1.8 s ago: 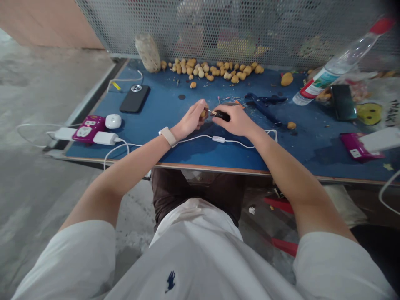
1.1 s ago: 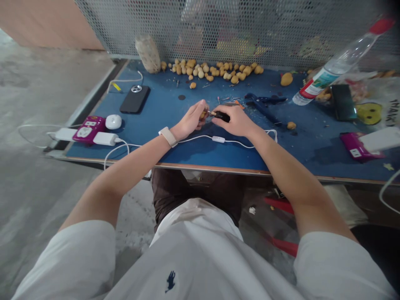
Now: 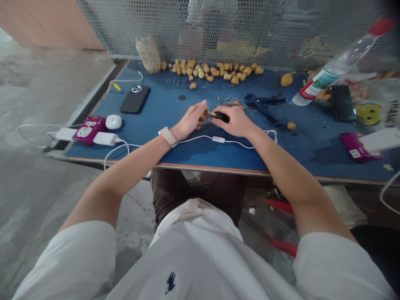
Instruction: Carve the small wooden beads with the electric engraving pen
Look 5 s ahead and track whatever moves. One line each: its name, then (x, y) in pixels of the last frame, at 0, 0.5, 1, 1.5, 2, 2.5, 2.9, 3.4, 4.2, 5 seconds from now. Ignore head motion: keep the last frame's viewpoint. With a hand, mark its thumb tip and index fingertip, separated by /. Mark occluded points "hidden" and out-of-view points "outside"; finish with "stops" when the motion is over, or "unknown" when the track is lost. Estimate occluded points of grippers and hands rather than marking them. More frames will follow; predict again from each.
left hand: (209, 89)/(206, 113) (211, 88)/(206, 112) (210, 89)/(205, 112) (208, 89)/(205, 113) (212, 89)/(206, 114) (208, 97)/(207, 113) (205, 103)/(206, 112) (209, 95)/(205, 112) (206, 99)/(205, 112) (209, 95)/(205, 111)

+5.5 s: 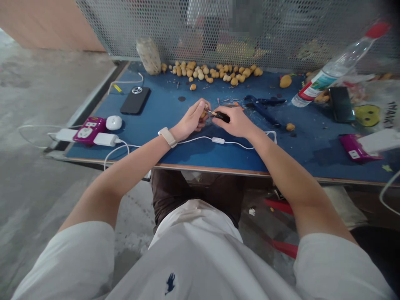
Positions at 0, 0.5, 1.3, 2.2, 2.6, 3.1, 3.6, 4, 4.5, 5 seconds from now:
left hand: (211, 93)/(207, 111) (210, 91)/(206, 112) (211, 91)/(205, 112) (211, 91)/(207, 111) (205, 102)/(206, 112) (206, 102)/(206, 112) (206, 104)/(205, 110) stops

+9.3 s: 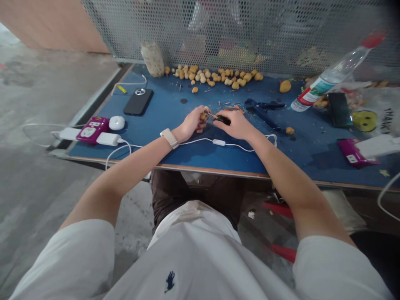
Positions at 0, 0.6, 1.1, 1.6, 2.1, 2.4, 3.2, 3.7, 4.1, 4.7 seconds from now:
left hand: (206, 107)/(207, 114) (212, 104)/(206, 115) (213, 96)/(208, 114) (213, 98)/(208, 115) (214, 100)/(207, 114) (213, 98)/(209, 112) (211, 99)/(208, 116) (213, 100)/(207, 116) (213, 102)/(207, 116) (211, 103)/(207, 116)

